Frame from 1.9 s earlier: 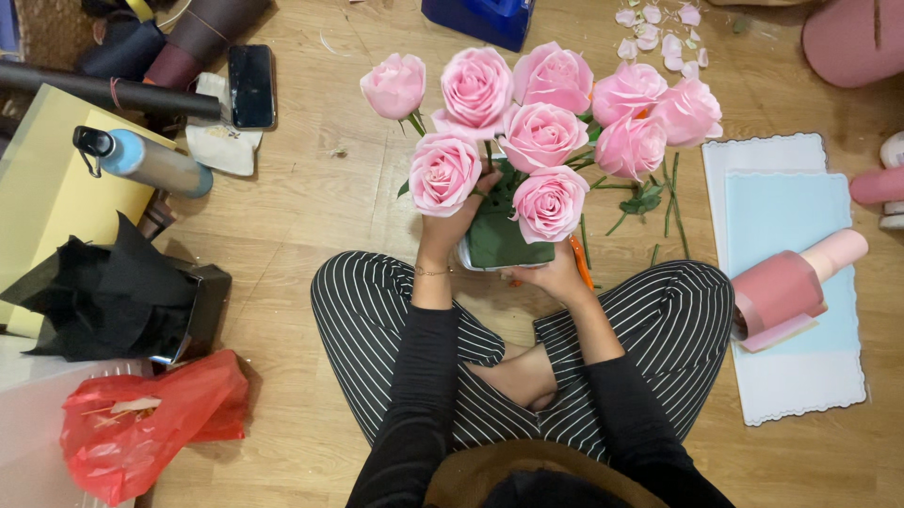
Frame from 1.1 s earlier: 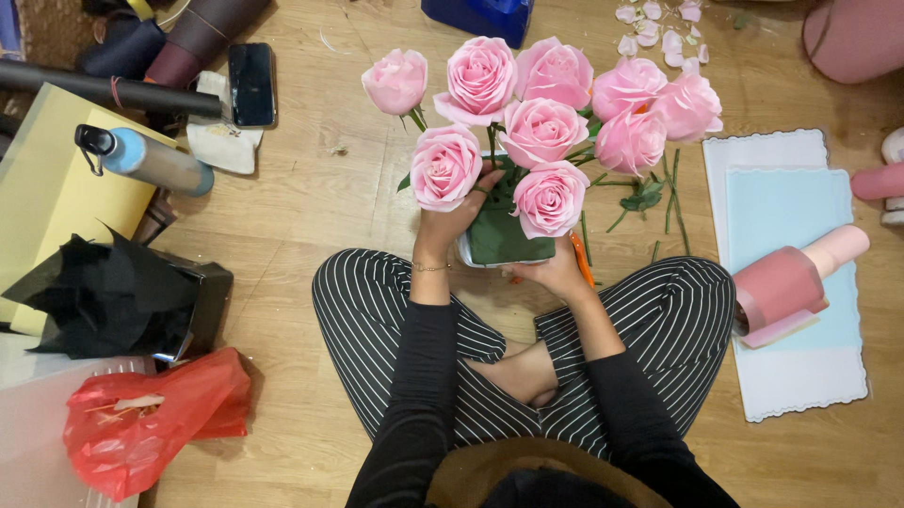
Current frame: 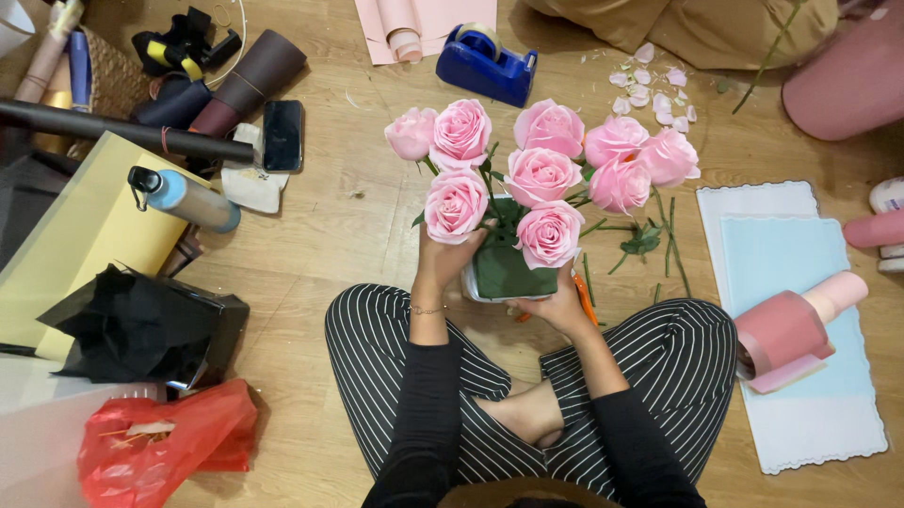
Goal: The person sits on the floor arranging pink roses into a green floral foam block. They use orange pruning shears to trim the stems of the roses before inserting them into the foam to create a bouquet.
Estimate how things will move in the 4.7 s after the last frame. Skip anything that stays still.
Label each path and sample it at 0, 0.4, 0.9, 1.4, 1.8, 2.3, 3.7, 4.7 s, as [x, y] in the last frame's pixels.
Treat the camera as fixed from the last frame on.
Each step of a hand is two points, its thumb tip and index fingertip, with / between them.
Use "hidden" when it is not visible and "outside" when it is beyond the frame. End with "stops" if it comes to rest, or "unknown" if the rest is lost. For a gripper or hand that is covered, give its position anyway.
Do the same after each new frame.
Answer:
open pink rose: [456, 205] [456, 205] [456, 205] [453, 205] [471, 202] [484, 176] [469, 189] [462, 180]
left hand: [496, 233]/[477, 208] [473, 228]/[466, 222] [481, 223]/[471, 208] [500, 241]/[491, 235] [501, 236]/[500, 232] [506, 227]/[503, 225] [504, 226]/[500, 229] [502, 218]/[493, 226]

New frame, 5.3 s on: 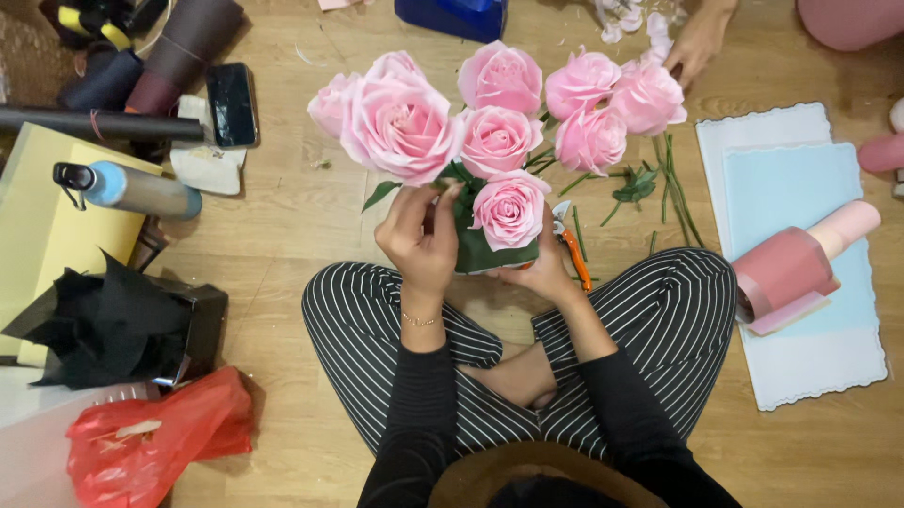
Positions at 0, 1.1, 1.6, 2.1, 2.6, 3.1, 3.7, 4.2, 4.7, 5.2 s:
open pink rose: [401, 127] [451, 70] [530, 63] [433, 88] [380, 89] [435, 103] [437, 146] [424, 145] [440, 155] [446, 154]
left hand: [457, 177]/[453, 184] [465, 165]/[464, 166] [477, 167]/[479, 169] [461, 177]/[461, 175] [451, 180]/[450, 182] [461, 190]/[462, 192] [469, 203]/[467, 199] [461, 198]/[463, 197] [466, 207]/[462, 204] [479, 201]/[469, 192]
right hand: [485, 273]/[534, 190] [491, 273]/[536, 200] [488, 271]/[532, 197] [489, 275]/[534, 193] [486, 272]/[533, 189] [488, 272]/[533, 191] [485, 274]/[530, 191] [489, 273]/[534, 195] [491, 278]/[533, 184] [511, 188]/[512, 190]

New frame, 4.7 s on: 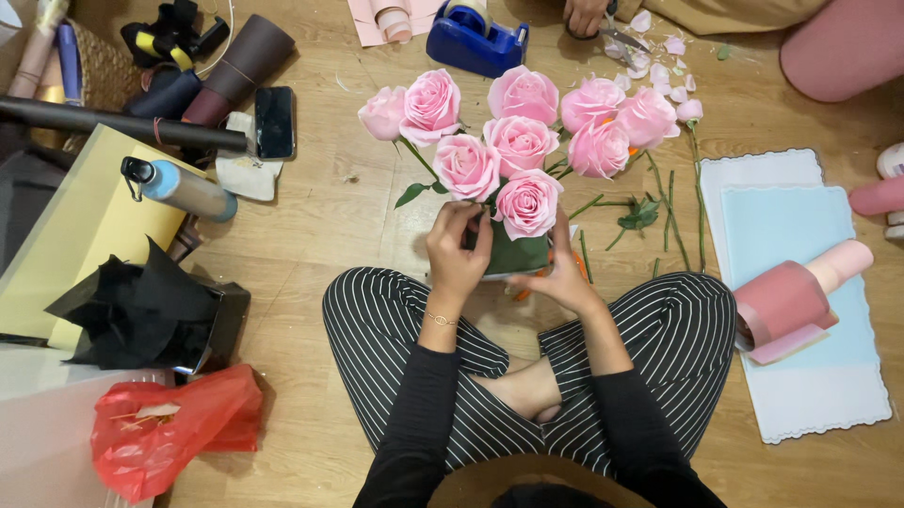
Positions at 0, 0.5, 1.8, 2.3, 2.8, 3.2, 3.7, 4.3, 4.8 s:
large pink rose with loose outer petal: [431, 104] [431, 104] [431, 104] [431, 104] [431, 104] [443, 106] [457, 99] [440, 106] [433, 103]
left hand: [486, 214]/[483, 210] [498, 211]/[490, 202] [495, 203]/[495, 204] [496, 201]/[487, 201] [495, 207]/[402, 169] [503, 207]/[475, 176] [502, 211]/[480, 177] [498, 220]/[482, 195] [476, 193]/[465, 178]
right hand: [504, 284]/[546, 201] [527, 200]/[527, 202] [523, 202]/[527, 209] [526, 201]/[533, 206] [543, 197]/[587, 185] [534, 195]/[543, 182] [535, 196]/[542, 187] [531, 201]/[537, 191] [529, 204]/[536, 191]

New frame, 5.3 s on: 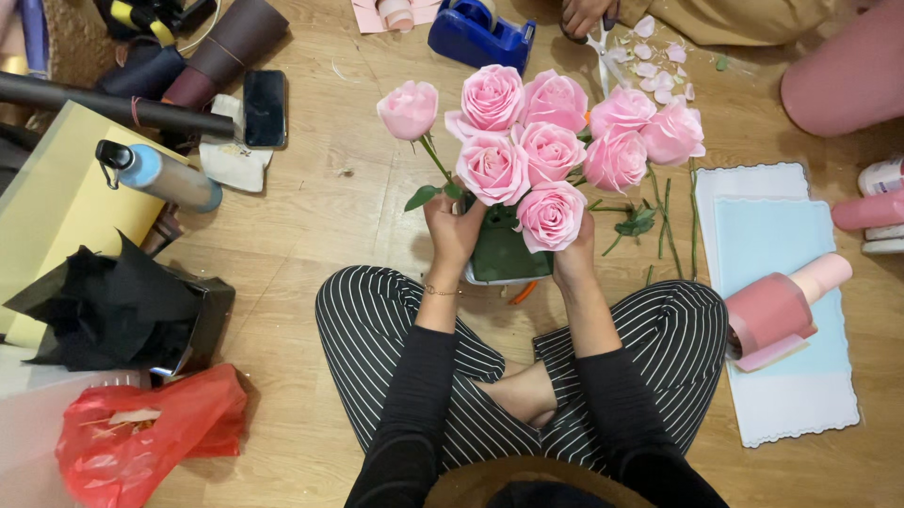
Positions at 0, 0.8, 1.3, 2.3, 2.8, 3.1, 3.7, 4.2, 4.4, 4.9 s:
large pink rose with loose outer petal: [492, 99] [443, 113] [471, 93] stops
half-open pink rose with leaf: [407, 110] [407, 110] [411, 109] [428, 98] [430, 104] [437, 103] [438, 106] [407, 120] stops
left hand: [495, 189]/[485, 185] [484, 194]/[474, 181] [488, 198]/[468, 191] [476, 183]/[468, 176] [467, 192]/[459, 189] [474, 188]/[463, 182] [475, 186]/[469, 177] [467, 159]/[439, 130] [456, 140]/[441, 121] [466, 127]/[452, 107]

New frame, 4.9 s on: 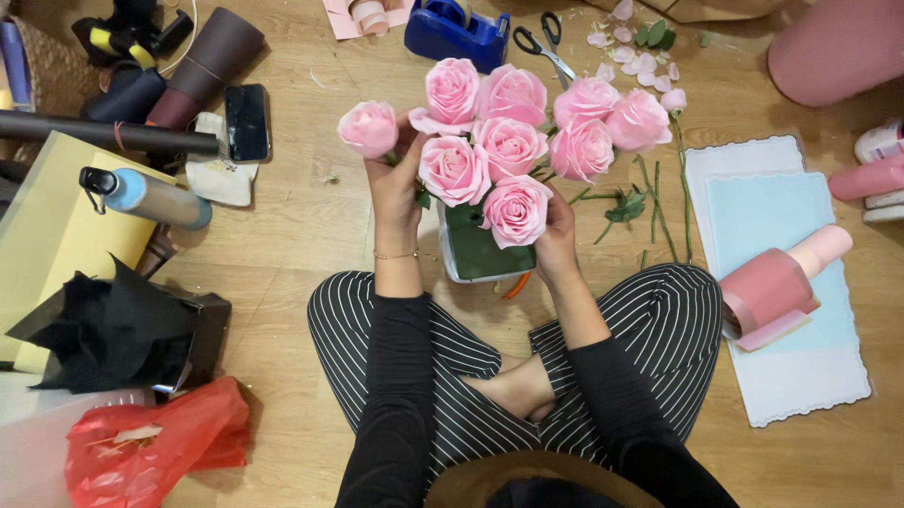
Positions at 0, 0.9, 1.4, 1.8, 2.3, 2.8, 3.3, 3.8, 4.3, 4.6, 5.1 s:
long-stemmed pink rose: [674, 100] [674, 100] [686, 86] [701, 85] [859, 109] [375, 422] [283, 480] [354, 451] [407, 374] [441, 349] [467, 305]
long-stemmed pink rosebud: hidden hidden [672, 95] [711, 106] [828, 166] [387, 375] [296, 434] [366, 404] [431, 349] [456, 327] [442, 314]
orange pruning shears: [518, 285] [518, 285] [518, 285] [518, 285] [518, 285] [518, 285] [547, 260] [561, 256] [628, 330] [627, 350] [612, 353]
left hand: [432, 130]/[418, 111] [437, 218]/[397, 169] [427, 271]/[415, 243] [430, 274]/[428, 249] [485, 321]/[487, 306] [521, 383]/[530, 376] [430, 368]/[436, 364] [502, 350]/[506, 347] [536, 292]/[536, 284] [570, 282]/[572, 276] [583, 270]/[586, 266]
right hand: [515, 207]/[523, 186] [648, 173]/[656, 168] [703, 171]/[694, 166] [717, 172]/[694, 173] [788, 241]/[762, 244] [527, 368]/[521, 361] [548, 272]/[575, 262] [552, 261]/[570, 259] [619, 338]/[579, 296] [595, 348]/[587, 314] [580, 350]/[570, 318]

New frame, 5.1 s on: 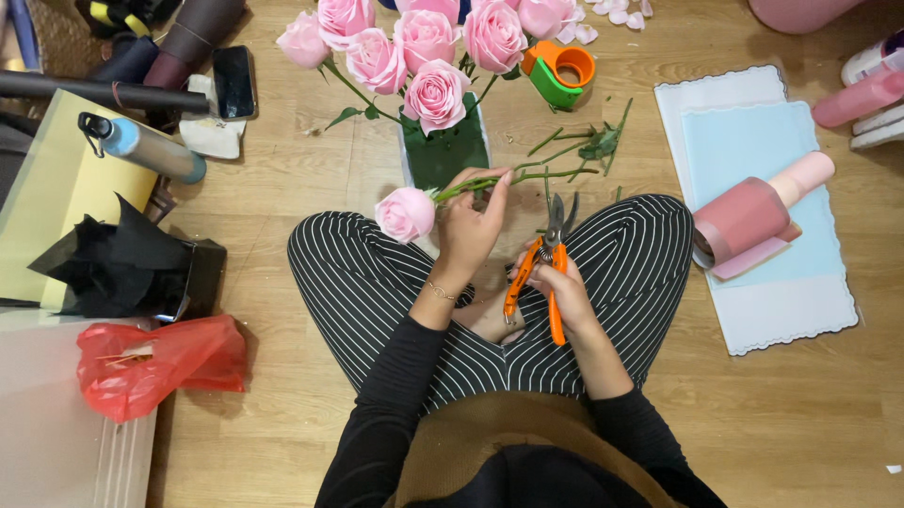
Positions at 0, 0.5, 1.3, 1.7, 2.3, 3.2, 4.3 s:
long-stemmed pink rose: [404, 214] [340, 202] [347, 236] [344, 232] [326, 237] [449, 222] [703, 35]
long-stemmed pink rosebud: [381, 223] [370, 212] [375, 236] [372, 236] [353, 240] [402, 213] [49, 102]
orange pruning shears: [547, 260] [546, 256] [571, 227] [564, 231] [555, 196] [521, 185] [521, 185]
left hand: [508, 175]/[512, 172] [471, 164]/[477, 161] [466, 203]/[473, 200] [460, 200]/[468, 201] [445, 199]/[451, 199] [460, 237]/[445, 246] [290, 132]/[284, 110]
right hand: [529, 270]/[523, 243] [527, 271]/[523, 239] [553, 234]/[554, 206] [549, 230]/[549, 218] [541, 188]/[556, 187] [461, 252]/[449, 232] [513, 112]/[509, 103]

